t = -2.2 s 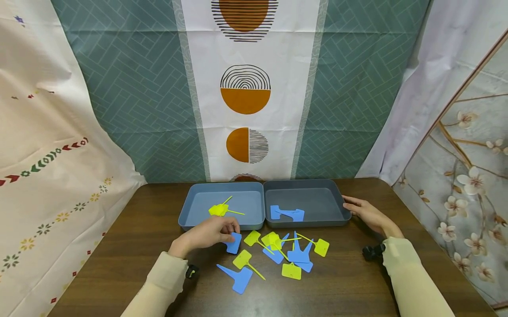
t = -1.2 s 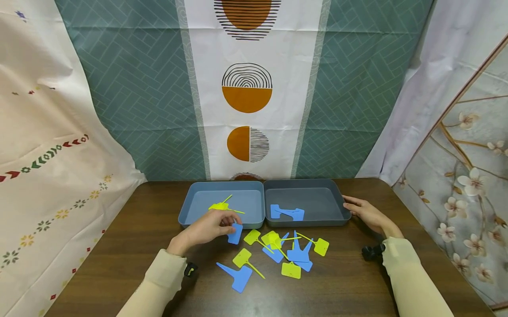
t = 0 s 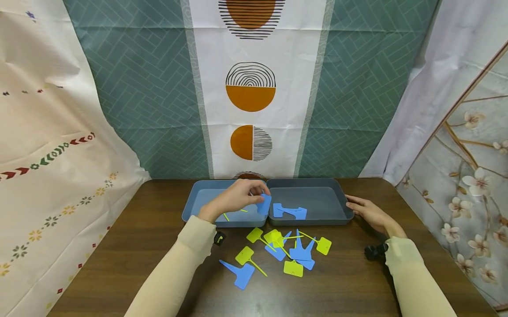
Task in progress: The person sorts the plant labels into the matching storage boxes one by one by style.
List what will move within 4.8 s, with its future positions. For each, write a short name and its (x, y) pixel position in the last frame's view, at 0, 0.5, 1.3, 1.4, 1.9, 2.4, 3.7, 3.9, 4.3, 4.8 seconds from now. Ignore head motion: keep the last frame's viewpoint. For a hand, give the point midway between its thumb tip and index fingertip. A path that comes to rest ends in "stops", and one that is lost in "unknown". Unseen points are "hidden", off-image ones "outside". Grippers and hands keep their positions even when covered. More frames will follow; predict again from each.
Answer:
blue T-shaped plant label: (264, 203) (272, 194) (285, 188) (287, 188) (289, 190) (292, 194) (293, 209) stops
left hand: (264, 199) (271, 189) (286, 183) (288, 183) (292, 185) (295, 188) (300, 191) (299, 191) (297, 189) (289, 191)

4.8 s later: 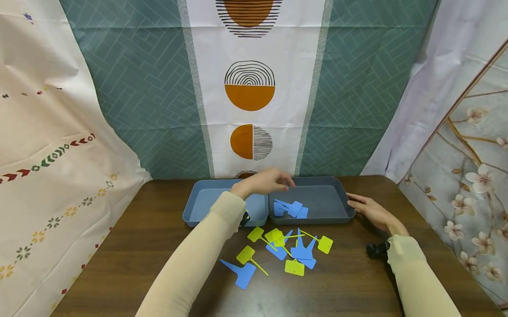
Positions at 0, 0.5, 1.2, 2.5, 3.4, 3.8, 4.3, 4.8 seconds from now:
yellow thin-stemmed plant label: (246, 255) (246, 255) (246, 255) (246, 255) (247, 246) (245, 229) (239, 217) (232, 202)
left hand: (289, 190) (275, 206) (256, 238) (247, 260) (250, 249) (247, 232) (242, 218) (234, 202)

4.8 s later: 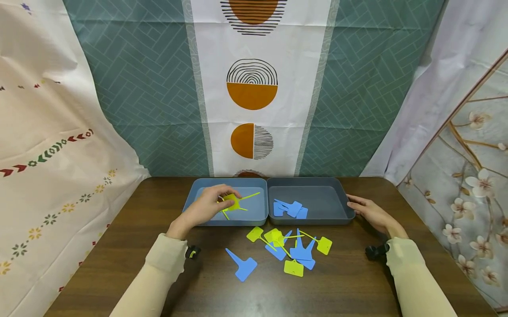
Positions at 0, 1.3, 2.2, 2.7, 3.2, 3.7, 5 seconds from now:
yellow thin-stemmed plant label: (233, 202) (226, 186) (221, 204) (221, 204) (221, 204) hidden hidden
left hand: (235, 201) (227, 185) (225, 187) (232, 184) (234, 190) (239, 209) (251, 268)

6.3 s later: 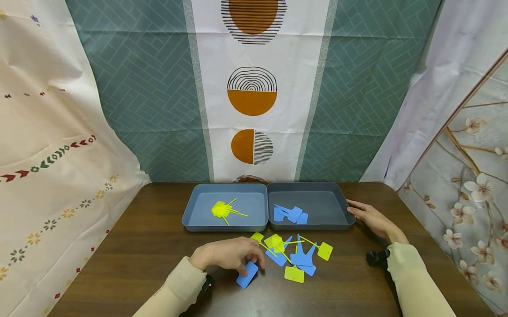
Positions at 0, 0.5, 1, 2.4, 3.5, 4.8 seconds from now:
blue T-shaped plant label: (247, 274) (250, 274) (258, 258) (270, 215) (278, 194) (298, 204)
left hand: (252, 274) (254, 270) (260, 255) (273, 211) (283, 189) (302, 198)

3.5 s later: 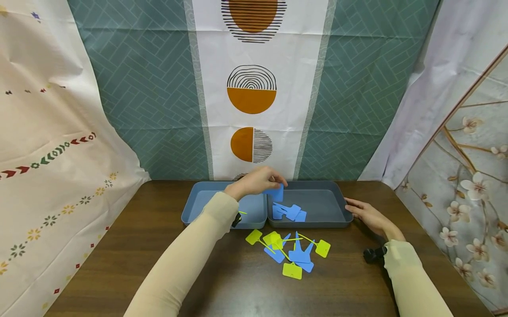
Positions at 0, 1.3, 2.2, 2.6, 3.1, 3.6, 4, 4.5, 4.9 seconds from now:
blue T-shaped plant label: (277, 192) (296, 202) (296, 212) stops
left hand: (282, 187) (301, 196) (299, 197) (291, 198) (273, 211) (264, 226) (259, 236) (258, 244) (255, 243)

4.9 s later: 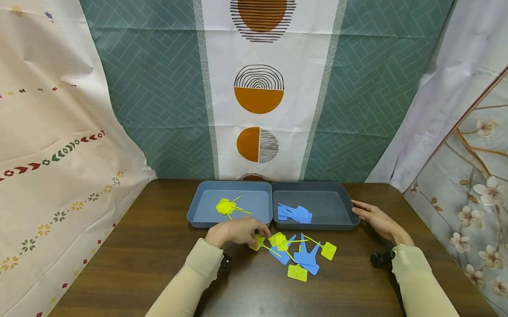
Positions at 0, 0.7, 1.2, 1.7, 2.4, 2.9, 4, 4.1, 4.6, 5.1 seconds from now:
yellow thin-stemmed plant label: (258, 242) (258, 246) (256, 254) (263, 234) (255, 217) (248, 207) (238, 193) (238, 194) (237, 199) (236, 203)
left hand: (261, 244) (257, 250) (258, 255) (264, 234) (256, 216) (250, 204) (241, 192) (242, 192) (243, 195) (241, 197)

